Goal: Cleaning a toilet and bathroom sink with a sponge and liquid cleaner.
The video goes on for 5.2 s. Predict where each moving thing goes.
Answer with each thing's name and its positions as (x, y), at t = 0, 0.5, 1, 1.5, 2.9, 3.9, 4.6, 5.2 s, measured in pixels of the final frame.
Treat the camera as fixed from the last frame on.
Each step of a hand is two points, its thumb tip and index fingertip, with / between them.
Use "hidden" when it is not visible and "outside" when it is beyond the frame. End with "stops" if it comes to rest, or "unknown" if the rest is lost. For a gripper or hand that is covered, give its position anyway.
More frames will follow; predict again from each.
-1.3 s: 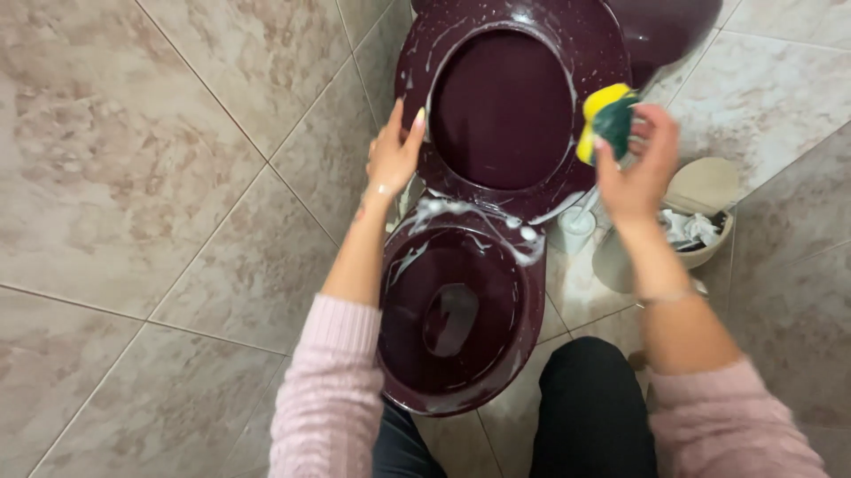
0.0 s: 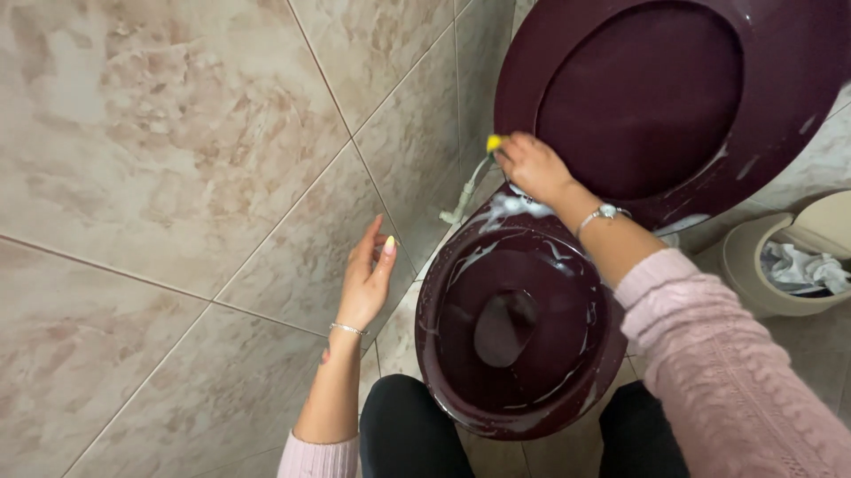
yellow and green sponge: (497, 145) (588, 109) (753, 44) (696, 175) (606, 199) (587, 237) (519, 197) (456, 224)
left hand: (393, 245)/(377, 218) (388, 242)/(374, 214) (424, 236)/(412, 207) (433, 237)/(421, 209) (420, 248)/(415, 231) (421, 253)/(418, 239) (384, 264)/(381, 251) (382, 270)/(379, 256)
right hand: (508, 164)/(498, 150) (581, 229)/(576, 226) (824, 66)/(787, 49) (695, 198)/(701, 181) (603, 214)/(614, 196) (586, 249)/(597, 236) (521, 208)/(523, 193) (472, 229)/(463, 220)

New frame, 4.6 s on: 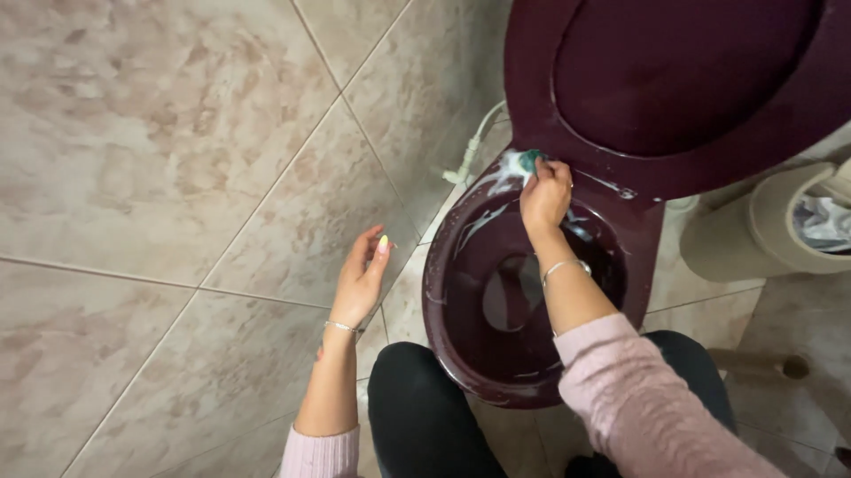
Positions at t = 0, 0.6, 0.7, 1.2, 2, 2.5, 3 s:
yellow and green sponge: (531, 162) (462, 193) (449, 211) (447, 354) (523, 259) (595, 215) (625, 272)
left hand: (385, 244)/(382, 228) (384, 250)/(379, 233) (381, 251)/(376, 233) (384, 249)/(376, 230) (508, 265)/(505, 244) (502, 267)/(489, 228) (513, 220)/(504, 185)
right hand: (532, 174)/(536, 158) (479, 198)/(469, 189) (466, 215)/(452, 204) (460, 336)/(444, 345) (540, 257)/(525, 244) (618, 210)/(596, 199) (649, 281)/(631, 263)

